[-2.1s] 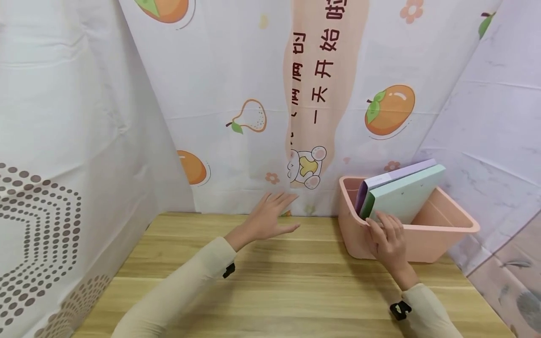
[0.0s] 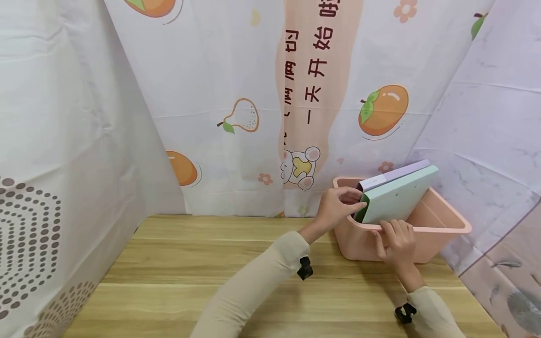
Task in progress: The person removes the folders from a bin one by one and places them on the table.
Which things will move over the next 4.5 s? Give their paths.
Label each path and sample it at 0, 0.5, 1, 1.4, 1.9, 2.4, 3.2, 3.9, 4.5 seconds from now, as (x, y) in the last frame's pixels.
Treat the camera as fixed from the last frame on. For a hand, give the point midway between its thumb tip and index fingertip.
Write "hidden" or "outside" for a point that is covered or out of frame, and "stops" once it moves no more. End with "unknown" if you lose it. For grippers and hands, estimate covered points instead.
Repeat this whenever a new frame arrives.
mint green folder: (396, 201) (398, 200) (398, 200) (394, 198) (392, 197) (392, 199) (397, 195) (400, 194) (398, 190)
left hand: (366, 201) (370, 200) (377, 199) (372, 195) (369, 192) (368, 189) (365, 189) (368, 190) (367, 181)

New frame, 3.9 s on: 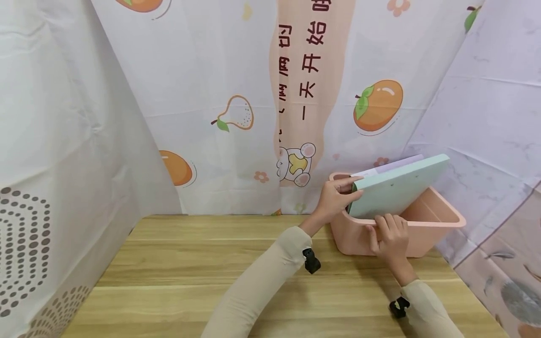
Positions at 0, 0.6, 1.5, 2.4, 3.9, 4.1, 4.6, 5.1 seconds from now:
mint green folder: (396, 190) (393, 185) (400, 187) (406, 161) (414, 160) (414, 160) (387, 138) (366, 137)
left hand: (364, 186) (363, 177) (369, 178) (342, 152) (329, 157) (331, 157) (310, 142) (287, 136)

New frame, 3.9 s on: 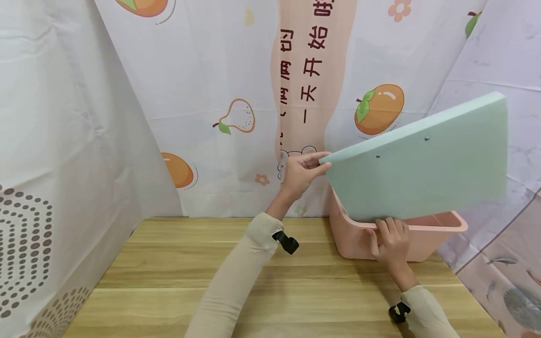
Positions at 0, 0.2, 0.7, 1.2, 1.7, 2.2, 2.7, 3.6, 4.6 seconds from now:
mint green folder: (416, 163) (416, 164) (389, 141) (367, 140) (363, 157) (343, 150) (312, 145) (259, 161) (230, 204)
left hand: (330, 160) (332, 160) (311, 144) (289, 138) (281, 140) (257, 134) (229, 133) (182, 140) (165, 165)

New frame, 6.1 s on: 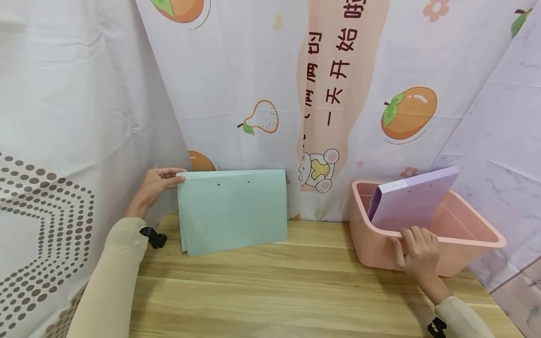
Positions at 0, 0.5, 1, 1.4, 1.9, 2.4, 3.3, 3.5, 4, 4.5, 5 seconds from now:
mint green folder: (234, 210) (225, 222) (226, 233) (239, 241) (258, 246) (286, 251) (295, 250) (295, 250) (297, 249) (302, 252) (304, 252)
left hand: (180, 176) (175, 182) (179, 190) (194, 196) (214, 202) (239, 207) (247, 205) (247, 205) (250, 204) (254, 206) (256, 206)

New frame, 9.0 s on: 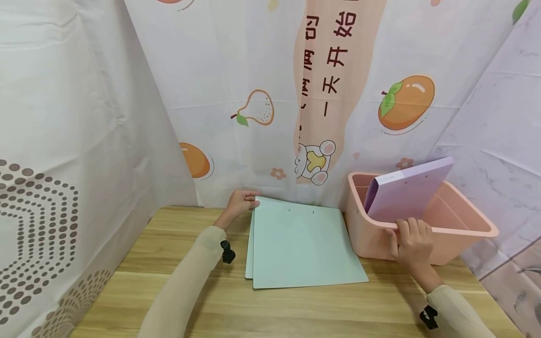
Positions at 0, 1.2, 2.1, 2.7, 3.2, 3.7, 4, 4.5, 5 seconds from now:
left hand: (258, 200) (256, 201) (254, 202) (254, 204) (253, 206) (253, 208) stops

